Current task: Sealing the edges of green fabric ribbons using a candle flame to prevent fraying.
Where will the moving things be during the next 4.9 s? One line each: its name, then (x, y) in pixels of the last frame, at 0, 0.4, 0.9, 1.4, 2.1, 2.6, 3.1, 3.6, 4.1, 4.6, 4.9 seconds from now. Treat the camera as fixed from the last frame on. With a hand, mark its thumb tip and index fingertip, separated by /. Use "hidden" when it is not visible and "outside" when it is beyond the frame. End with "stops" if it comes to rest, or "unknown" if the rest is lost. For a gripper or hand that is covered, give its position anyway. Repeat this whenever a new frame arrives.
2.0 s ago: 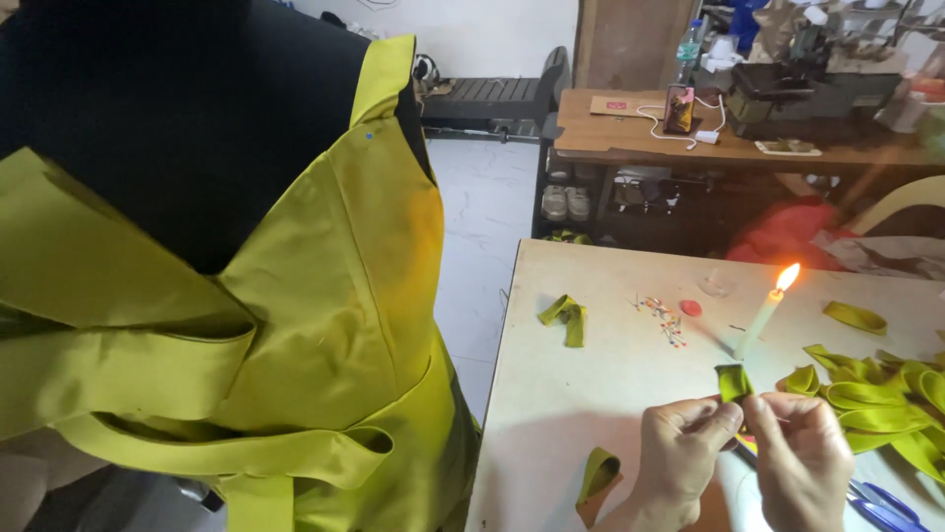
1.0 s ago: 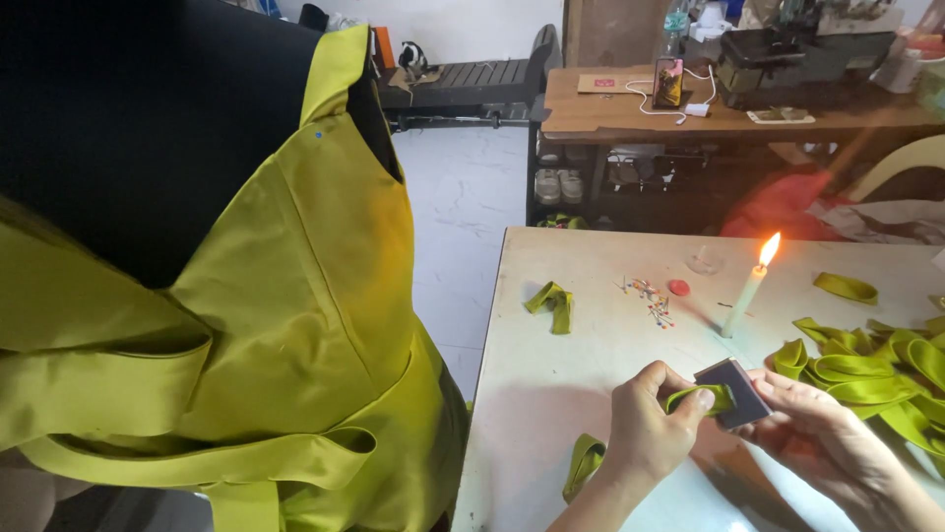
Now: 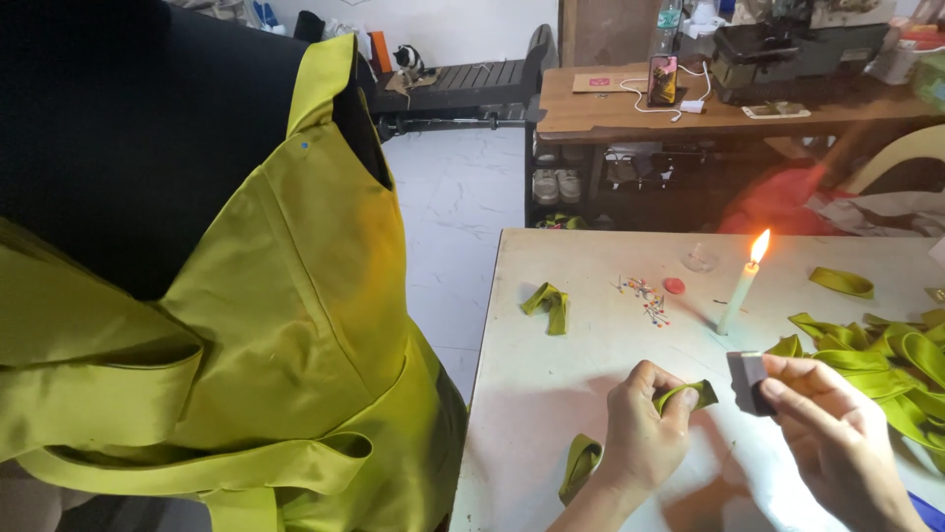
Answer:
green satin ribbon loop: (687, 396) (689, 398) (692, 398) (695, 404) (691, 403) (697, 397) (704, 402) (705, 405) (709, 408) (890, 352) (898, 365)
green satin ribbon loop: (579, 467) (579, 467) (579, 467) (579, 467) (579, 467) (579, 467) (579, 467) (579, 467) (579, 467) (579, 467) (619, 438)
yellow matchbox: (750, 383) (728, 391) (730, 390) (731, 393) (727, 384) (748, 385) (734, 421) stops
left hand: (687, 393)/(678, 397) (689, 390)/(679, 398) (694, 391)/(683, 397) (705, 398)/(690, 401) (700, 396)/(691, 403) (704, 392)/(689, 397) (716, 399)/(701, 396) (719, 404)/(706, 402) (724, 409)/(707, 408) (625, 451)/(582, 420) (585, 448)/(590, 443)
right hand: (771, 388)/(759, 365) (735, 411)/(738, 379) (752, 399)/(742, 378) (755, 393)/(733, 387) (740, 412)/(736, 368) (752, 391)/(747, 371) (742, 407)/(738, 405) (744, 403)/(736, 414) (734, 409)/(725, 416) (936, 342)/(944, 350) (932, 377)/outside

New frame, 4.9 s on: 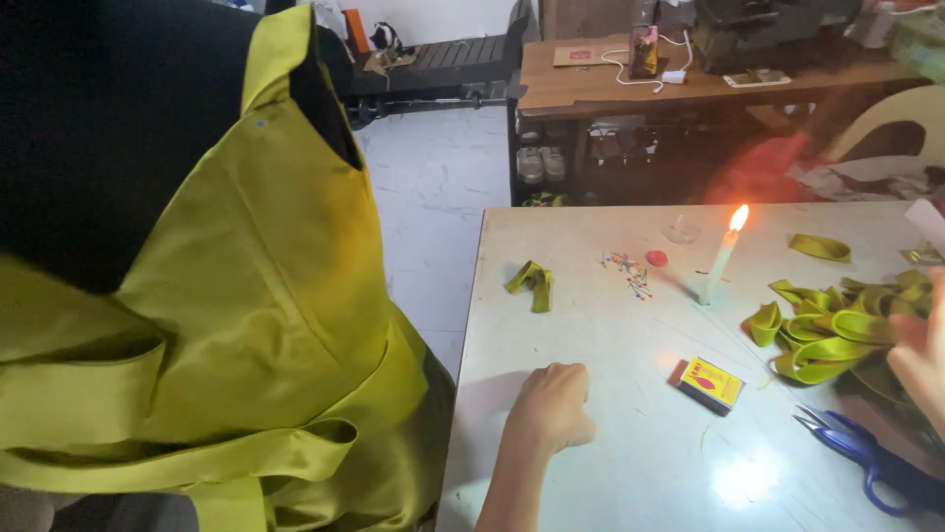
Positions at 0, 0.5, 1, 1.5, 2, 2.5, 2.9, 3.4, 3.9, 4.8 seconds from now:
green satin ribbon loop: (594, 409) (665, 352) (705, 360) (785, 257) (771, 239) (749, 248) (754, 253) (747, 256) (776, 241) (784, 241)
left hand: (564, 421)/(569, 416) (651, 343)/(629, 346) (697, 371)/(670, 385) (680, 355)/(667, 352) (672, 364)/(663, 353) (671, 365)/(664, 353) (674, 366)/(666, 354) stops
right hand: (899, 337)/(922, 265) (697, 414)/(691, 371) (708, 388)/(704, 367) (782, 284)/(787, 262) (776, 258)/(780, 237) (755, 266)/(756, 252) (780, 253)/(764, 253) (771, 259)/(753, 252) (792, 253)/(789, 248) (812, 245)/(808, 247)

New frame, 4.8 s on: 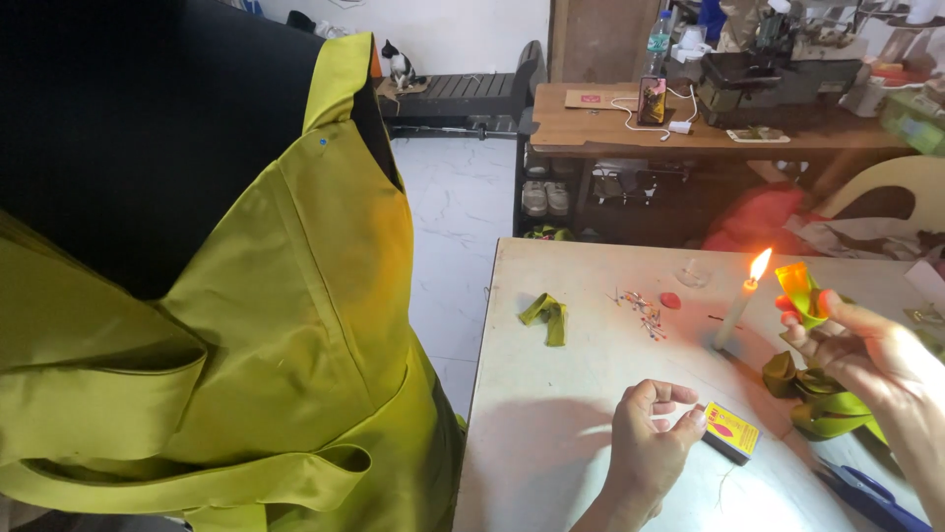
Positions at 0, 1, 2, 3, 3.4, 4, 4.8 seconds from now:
green satin ribbon loop: (800, 293) (810, 285) (774, 292) (684, 393) (692, 406) (682, 411) (682, 407)
yellow matchbox: (728, 433) (728, 433) (728, 433) (728, 433) (723, 412) (715, 403) (724, 400)
left hand: (698, 411)/(692, 402) (697, 412)/(692, 403) (699, 415)/(692, 404) (684, 392)/(684, 391) (692, 406)/(687, 406) (688, 412)/(689, 413) (683, 403)/(684, 405)
right hand: (823, 298)/(819, 300) (807, 296)/(824, 297) (775, 310)/(791, 303) (714, 445)/(708, 405) (740, 411)/(711, 403) (727, 427)/(721, 395) (724, 429)/(740, 408)

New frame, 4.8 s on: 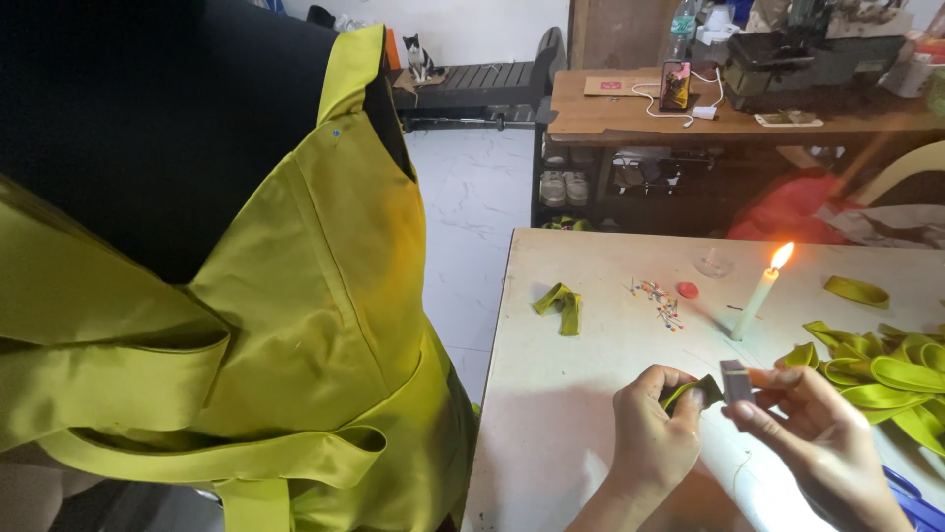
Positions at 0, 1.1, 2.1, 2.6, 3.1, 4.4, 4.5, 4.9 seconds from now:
green satin ribbon loop: (694, 393) (709, 405) (721, 417) (717, 411) (713, 407) (853, 279) (838, 284) (825, 287)
yellow matchbox: (737, 387) (741, 438) stops
left hand: (694, 390)/(695, 392) (718, 401)/(715, 400) (737, 416)/(725, 414) (730, 406)/(722, 408) (727, 401)/(716, 405) (711, 405)/(692, 377) (712, 405)/(694, 380) (714, 410)/(700, 387)
right hand: (737, 416)/(755, 395) (747, 414)/(741, 418) (761, 410)/(753, 428) (758, 412)/(745, 420) (754, 414)/(738, 415) (839, 291)/(860, 263) (830, 295)/(847, 266) (815, 298)/(826, 272)

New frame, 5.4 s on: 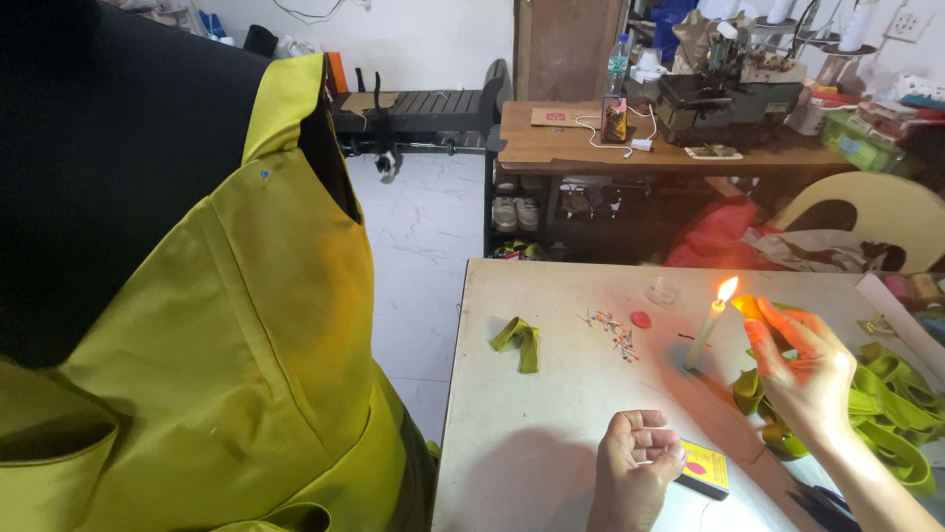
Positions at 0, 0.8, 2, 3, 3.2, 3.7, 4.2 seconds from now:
green satin ribbon loop: (760, 316) (753, 316) (742, 321) (748, 316) (749, 314) (751, 313) (741, 320)
right hand: (756, 323)/(763, 304) (748, 325)/(756, 306) (737, 329)/(745, 319) (747, 325)/(752, 315) (749, 324)/(754, 312) (751, 323)/(757, 312) (737, 332)/(747, 320)

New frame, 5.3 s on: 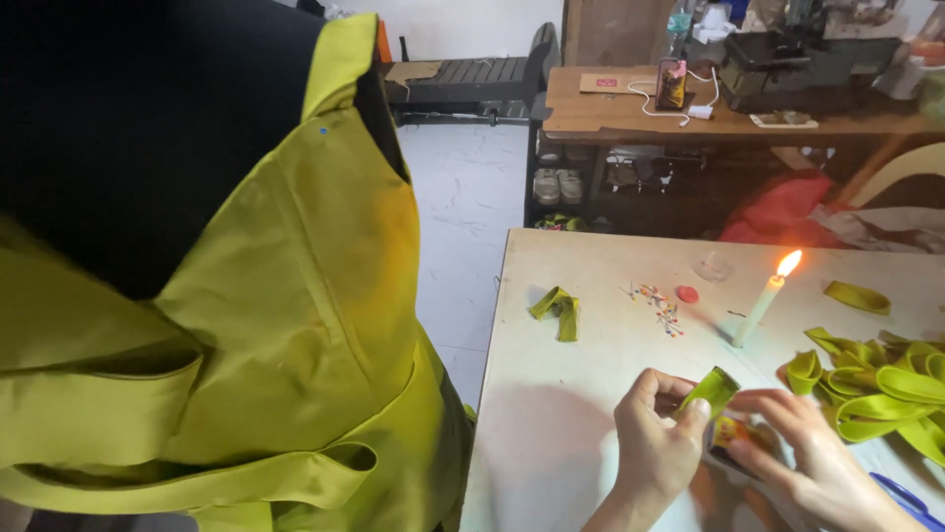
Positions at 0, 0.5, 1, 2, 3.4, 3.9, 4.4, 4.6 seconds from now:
green satin ribbon loop: (709, 396) (704, 414) (701, 418) (711, 427) (701, 415) (707, 410) (721, 422) (724, 423)
yellow matchbox: (731, 440) (745, 416) (742, 409) (752, 402) (744, 418) (753, 464) stops
left hand: (696, 402)/(692, 397) (700, 403)/(697, 406) (701, 407)/(695, 411) (708, 413)/(700, 416) (700, 401)/(690, 406) (714, 403)/(703, 405) (726, 415)/(714, 418) (733, 420)/(722, 417)
right hand: (731, 448)/(721, 413) (766, 414)/(716, 396) (740, 437)/(736, 387) (745, 433)/(735, 385) (742, 439)/(745, 390) (754, 435)/(741, 417) (761, 431)/(757, 434) (760, 429)/(764, 439)

